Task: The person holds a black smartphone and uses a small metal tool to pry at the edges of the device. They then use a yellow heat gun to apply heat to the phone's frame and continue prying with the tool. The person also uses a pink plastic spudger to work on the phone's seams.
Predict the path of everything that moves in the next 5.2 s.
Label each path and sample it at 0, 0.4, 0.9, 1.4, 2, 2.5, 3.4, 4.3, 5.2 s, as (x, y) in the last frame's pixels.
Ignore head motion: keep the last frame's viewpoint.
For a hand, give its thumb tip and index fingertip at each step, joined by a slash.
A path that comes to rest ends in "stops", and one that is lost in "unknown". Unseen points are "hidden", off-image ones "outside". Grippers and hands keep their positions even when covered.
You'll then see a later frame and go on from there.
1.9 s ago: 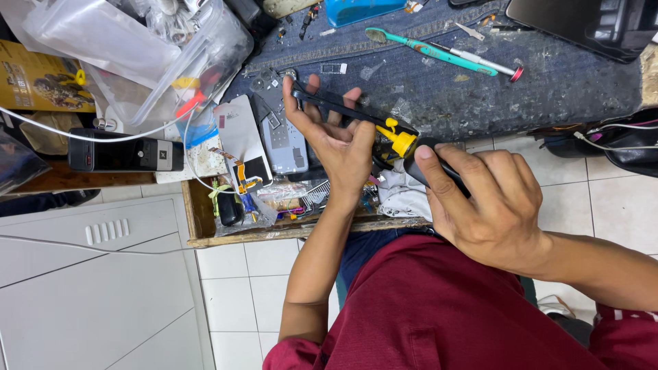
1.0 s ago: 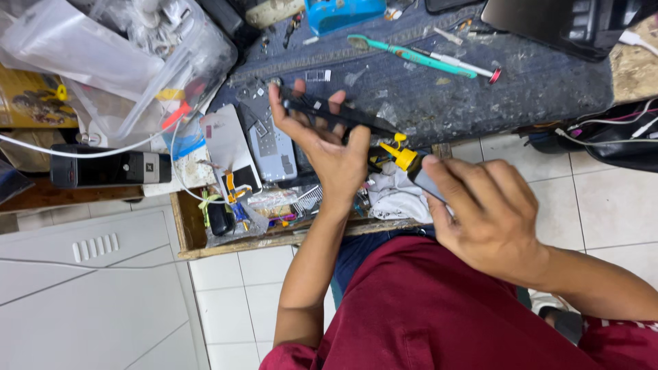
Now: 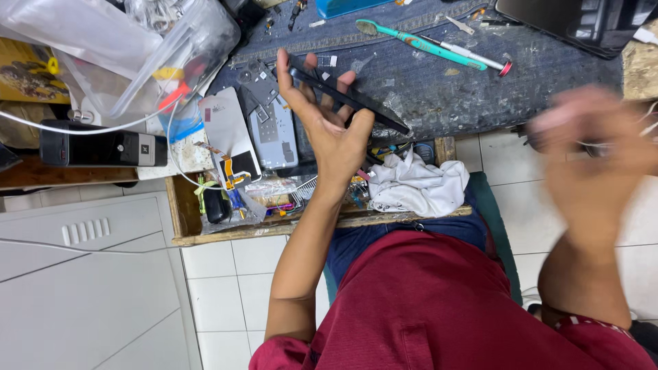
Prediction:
black smartphone: (350, 98) (350, 91) (342, 89) (344, 89) (339, 82) (347, 74) (378, 129) (372, 75) (348, 75)
left hand: (366, 110)/(281, 56) (372, 108)/(287, 50) (372, 106)/(282, 46) (373, 108)/(286, 49) (372, 114)/(295, 54) (381, 104)/(295, 53) (417, 131)/(314, 75) (406, 111)/(301, 40) (383, 102)/(283, 50)
right hand: (550, 128)/(561, 108) (394, 147)/(405, 124) (393, 127)/(394, 119) (391, 129)/(393, 119) (389, 133)/(394, 117) (405, 117)/(408, 96) (433, 137)/(437, 119) (424, 129)/(434, 107) (400, 114)/(406, 94)

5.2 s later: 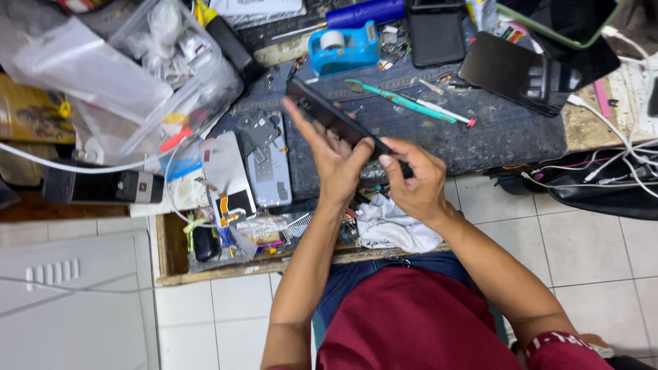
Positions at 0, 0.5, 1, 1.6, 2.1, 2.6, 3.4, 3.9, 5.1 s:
black smartphone: (339, 121) (332, 114) (329, 113) (338, 118) (340, 125) (335, 122) (335, 121) (335, 115) (335, 125)
small metal pry tool: (430, 86) hidden hidden hidden hidden hidden hidden hidden (389, 145)
left hand: (368, 143)/(285, 100) (367, 138)/(286, 101) (362, 128)/(280, 107) (355, 123)/(306, 103) (352, 130)/(310, 107) (346, 124)/(306, 103) (350, 125)/(308, 105) (350, 119)/(309, 101) (364, 125)/(306, 108)
right hand: (383, 153)/(387, 137) (428, 102)/(427, 98) (428, 89)/(430, 90) (405, 127)/(401, 121) (405, 130)/(411, 133) (404, 132)/(411, 134) (408, 127)/(417, 102) (397, 130)/(406, 131) (401, 148)/(411, 149)

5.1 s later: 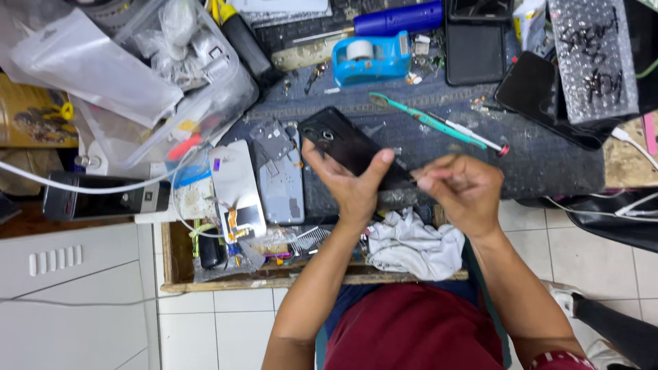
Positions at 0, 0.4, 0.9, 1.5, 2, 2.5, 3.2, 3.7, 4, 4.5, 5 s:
black smartphone: (355, 149) (355, 163) (345, 146) (346, 154) (340, 152) (340, 156) (342, 154) (346, 144) (346, 146) (354, 140) (350, 145)
small metal pry tool: (413, 178) (411, 187) (394, 187) (396, 196) (400, 183) (402, 183) (403, 182) (406, 175) (408, 181) (410, 174) (400, 184)
left hand: (387, 152)/(323, 126) (384, 165)/(319, 140) (389, 183)/(306, 127) (389, 185)/(306, 133) (386, 170)/(308, 141) (387, 172)/(305, 149) (389, 174)/(308, 148) (394, 169)/(300, 140) (398, 174)/(304, 138) (401, 190)/(318, 133) (401, 186)/(319, 127)
right hand: (425, 178)/(437, 181) (419, 190)/(425, 190) (399, 191)/(409, 189) (401, 199)/(415, 203) (403, 184)/(415, 196) (407, 183)/(419, 195) (412, 184)/(420, 192) (410, 178)/(416, 174) (415, 183)/(419, 182) (418, 175)/(422, 174) (406, 183)/(412, 183)

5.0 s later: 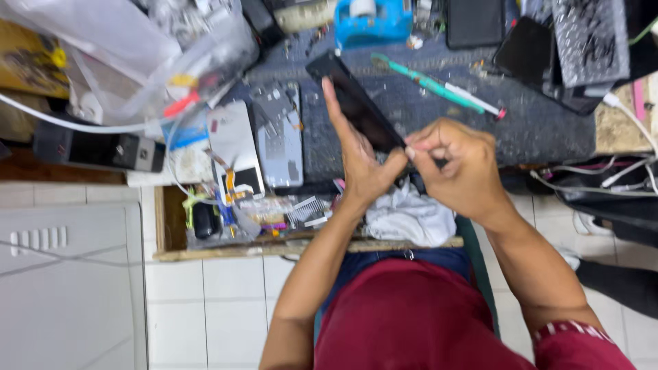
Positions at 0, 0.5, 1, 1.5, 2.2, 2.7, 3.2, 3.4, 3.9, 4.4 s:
small metal pry tool: (406, 147) (411, 150) (405, 155) (404, 160) (405, 156) (406, 151) (402, 152) (400, 147) (411, 146) (405, 152)
left hand: (407, 150)/(325, 84) (407, 151)/(334, 72) (399, 153)/(334, 78) (398, 152)/(337, 79) (397, 165)/(339, 77) (399, 147)/(330, 71) (388, 152)/(321, 74) (389, 151)/(317, 79) (401, 156)/(320, 85) (400, 156)/(316, 89)
right hand: (412, 147)/(418, 146) (410, 147)/(421, 149) (411, 160)/(416, 157) (406, 156)/(411, 155) (406, 158)/(412, 158) (409, 158)/(412, 154) (408, 159)/(412, 156) (407, 158)/(413, 154) (415, 151)/(422, 150) (413, 153)/(420, 152)

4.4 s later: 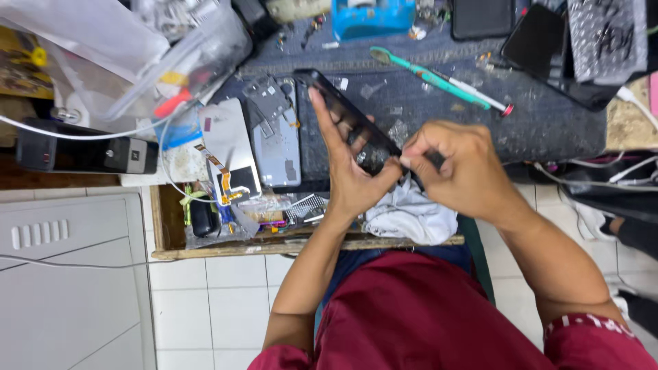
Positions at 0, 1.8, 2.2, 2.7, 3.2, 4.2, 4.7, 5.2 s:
black smartphone: (350, 115) (350, 121) (352, 116) (363, 103) (384, 83) (352, 93) (362, 142) (360, 138)
black bottle with yellow nozzle: hidden (635, 143) (464, 181) (471, 174) hidden hidden outside hidden
small metal pry tool: (401, 158) (479, 99) stops
left hand: (398, 161)/(311, 98) (391, 149)/(304, 96) (394, 145)/(303, 93) (401, 140)/(312, 87) (464, 153)/(388, 106) (431, 150)/(365, 117) (404, 168)/(317, 124) (400, 168)/(316, 121)
right hand: (410, 158)/(417, 157) (562, 167)/(615, 146) (465, 192)/(475, 158) (481, 191)/(472, 156) (338, 165)/(314, 142) (304, 176)/(293, 148) outside outside

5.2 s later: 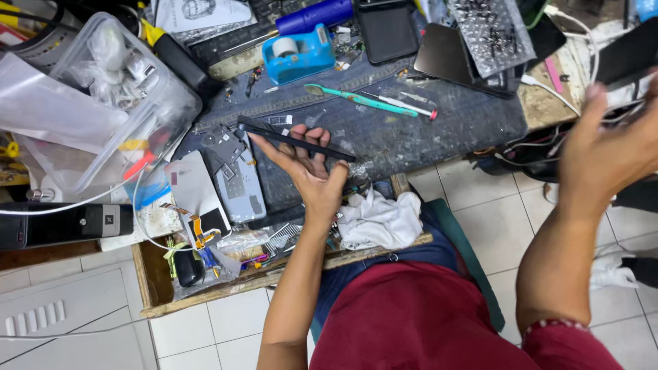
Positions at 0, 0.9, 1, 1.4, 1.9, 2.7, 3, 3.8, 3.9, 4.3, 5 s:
black smartphone: (296, 141) (298, 135) (298, 135) (298, 136) (299, 135) (305, 139) (304, 139) (305, 125) (313, 126) (296, 119) (296, 121)
small metal pry tool: (415, 98) (382, 134) (378, 138) (360, 159) (356, 156) (361, 162) (361, 161) (362, 158) (363, 153) (371, 129) (386, 84)
left hand: (340, 161)/(253, 133) (341, 156)/(254, 125) (340, 156)/(253, 126) (341, 155)/(253, 127) (342, 154)/(253, 126) (348, 163)/(263, 128) (349, 160)/(261, 130) (357, 160)/(267, 124) (358, 163)/(270, 120) (345, 148)/(255, 117) (342, 144)/(252, 113)
right hand: (584, 107)/(617, 93) (411, 107)/(413, 103) (387, 135)/(385, 126) (371, 158)/(363, 151) (367, 164)/(360, 153) (370, 165)/(366, 161) (369, 166)/(362, 155) (369, 157)/(370, 159) (373, 163)/(372, 164) (405, 95)/(396, 89) (324, 206)/(320, 199)

